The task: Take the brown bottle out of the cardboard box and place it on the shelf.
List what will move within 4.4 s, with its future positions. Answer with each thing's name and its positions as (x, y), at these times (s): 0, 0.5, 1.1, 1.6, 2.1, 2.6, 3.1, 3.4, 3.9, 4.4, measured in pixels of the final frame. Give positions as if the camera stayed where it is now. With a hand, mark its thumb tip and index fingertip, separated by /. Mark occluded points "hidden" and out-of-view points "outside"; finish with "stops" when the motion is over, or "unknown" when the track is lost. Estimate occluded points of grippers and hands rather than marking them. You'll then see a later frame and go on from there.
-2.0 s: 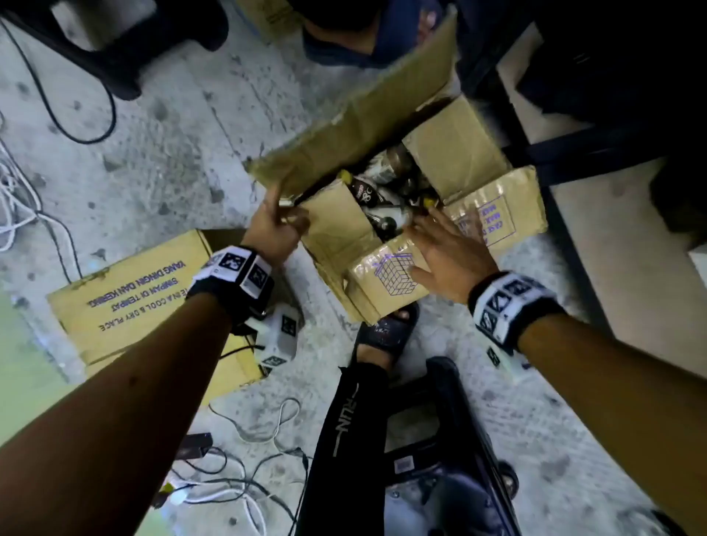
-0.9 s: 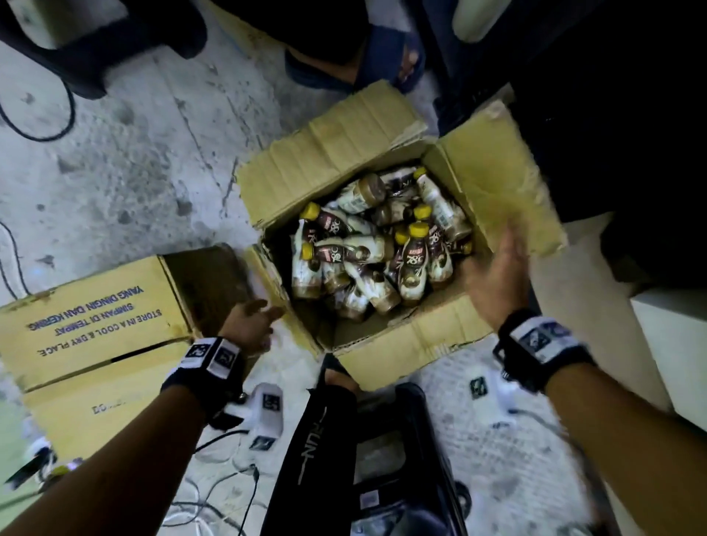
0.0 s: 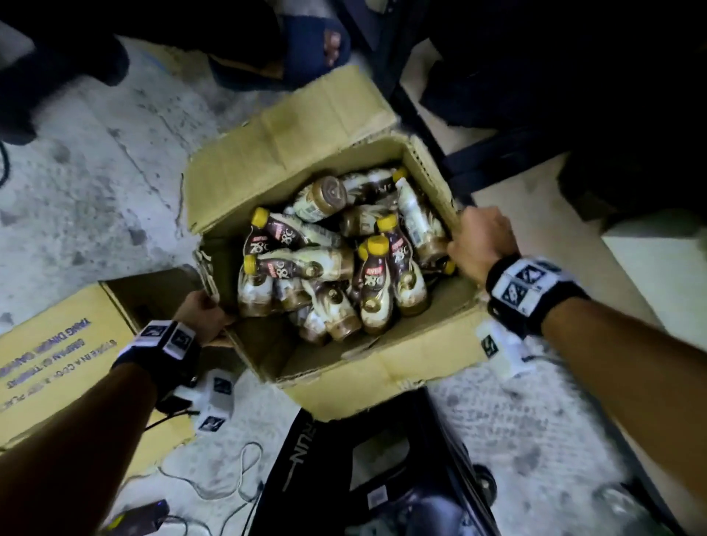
open cardboard box: (337, 254) (541, 417) (599, 474) (633, 513) stops
brown bottle with yellow cap: (300, 264) (300, 264) (300, 264) (527, 396) (545, 453) hidden hidden hidden hidden hidden
brown bottle with yellow cap: (376, 284) (376, 284) (376, 284) (498, 439) (560, 523) hidden hidden hidden hidden hidden
left hand: (231, 319)/(232, 311) (407, 305)/(413, 274) (477, 339)/(484, 317) (513, 387)/(550, 360) (542, 472)/(542, 422) unknown
right hand: (452, 241)/(463, 230) (584, 474)/(586, 492) (576, 511)/(572, 517) (558, 444)/(565, 435) outside/(588, 530) unknown

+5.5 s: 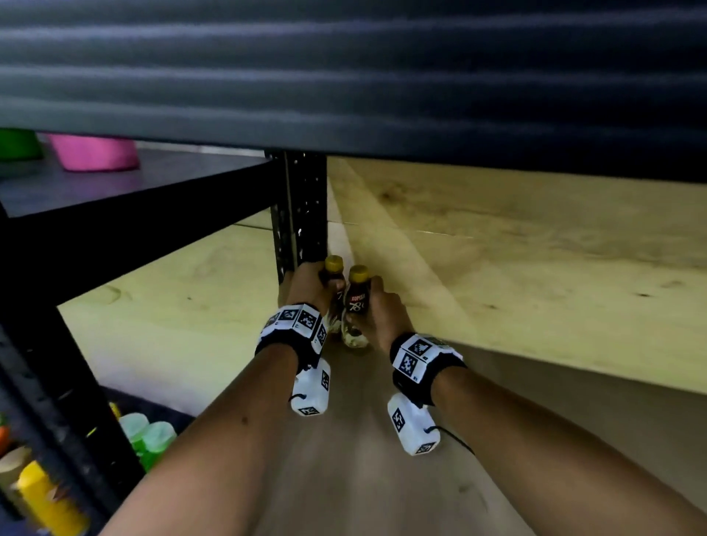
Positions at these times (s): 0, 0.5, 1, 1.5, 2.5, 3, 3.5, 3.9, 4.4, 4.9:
brown bottle with yellow cap: (333, 293) (325, 284) (323, 279) (321, 286) stops
brown bottle with yellow cap: (357, 307) (347, 289) stops
left hand: (334, 280)/(335, 272) (323, 253)/(329, 266) (332, 291)/(331, 297) outside/(649, 528) outside outside outside outside outside outside
right hand: (347, 316)/(367, 286) (347, 294)/(354, 280) (379, 331)/(389, 306) outside/(690, 509) outside outside outside outside outside outside

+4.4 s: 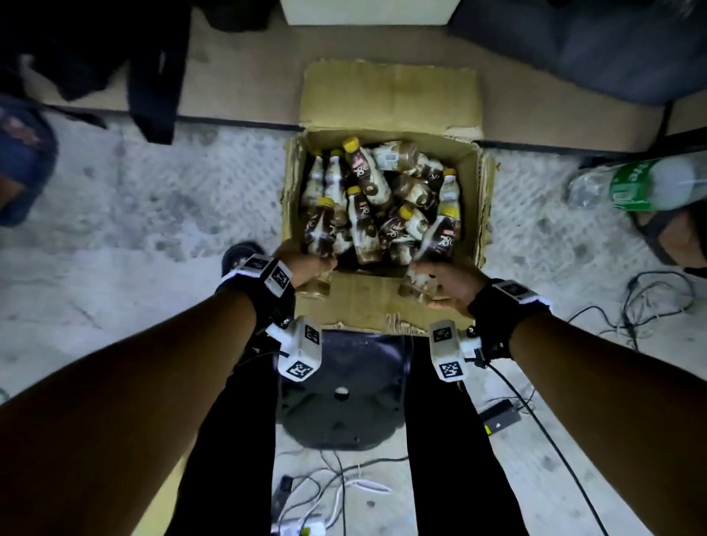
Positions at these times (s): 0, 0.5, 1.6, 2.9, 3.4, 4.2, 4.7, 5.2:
brown bottle with yellow cap: (318, 245) (272, 305) hidden hidden hidden hidden hidden hidden
brown bottle with yellow cap: (432, 254) (445, 310) hidden hidden hidden hidden hidden hidden
left hand: (340, 260)/(326, 258) (289, 423)/(271, 239) unknown
right hand: (404, 267)/(409, 265) (407, 375)/(456, 282) unknown

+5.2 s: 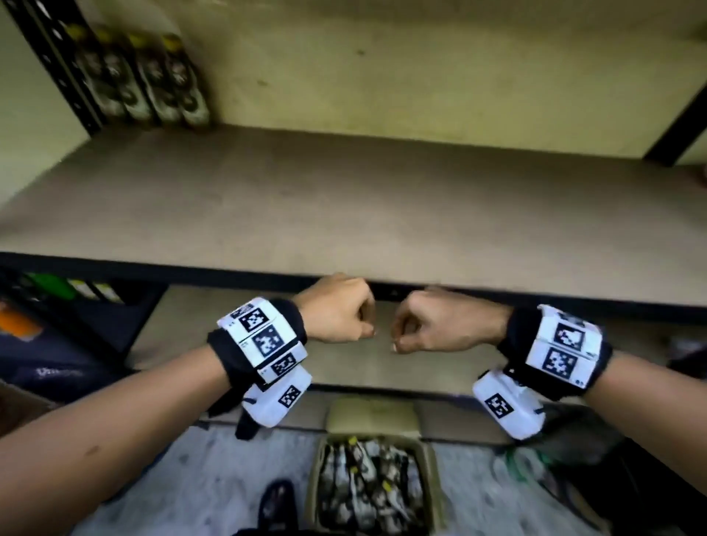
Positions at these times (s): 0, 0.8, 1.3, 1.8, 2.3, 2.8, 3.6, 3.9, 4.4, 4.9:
brown bottle with yellow cap: hidden (366, 490) (358, 505) (358, 511) outside (384, 495) (392, 241) (373, 220) (375, 220) (330, 188)
brown bottle with yellow cap: hidden (399, 493) (400, 505) (411, 510) outside (418, 503) (445, 255) (421, 229) (424, 223) (368, 195)
left hand: (378, 330)/(366, 327) (344, 530)/(344, 531) (364, 489)/(342, 494) (365, 498)/(360, 499) (382, 530)/outside (392, 506)/(396, 499) (414, 272)/(405, 233) (392, 237)/(387, 214) (399, 223)/(387, 199) (352, 177)/(320, 156)
right hand: (390, 347)/(398, 342) outside (392, 485)/(411, 495) (407, 501)/(406, 512) outside outside/(399, 507) (419, 280)/(422, 246) (399, 244)/(402, 221) (412, 234)/(415, 198) (363, 210)/(362, 177)

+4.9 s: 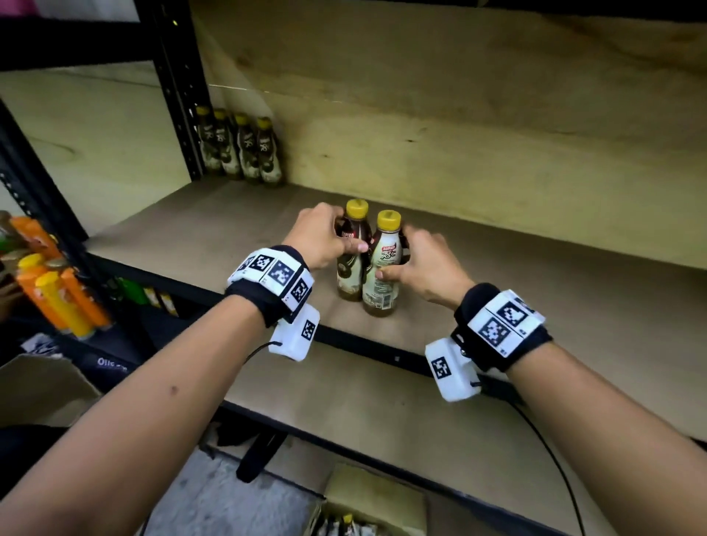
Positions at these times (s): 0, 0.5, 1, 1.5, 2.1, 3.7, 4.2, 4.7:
brown bottle with yellow cap: (353, 251) (296, 185) (292, 157) stops
brown bottle with yellow cap: (383, 263) (315, 193) (312, 173) (311, 161) stops
left hand: (373, 246)/(352, 224) (299, 177)/(288, 164) (290, 150)/(285, 143) (291, 152)/(284, 138) (284, 184)/(287, 177) outside unknown
right hand: (376, 275)/(382, 247) (304, 195)/(319, 179) (302, 172)/(319, 161) (302, 161)/(317, 148) (292, 214)/(304, 205) outside outside outside

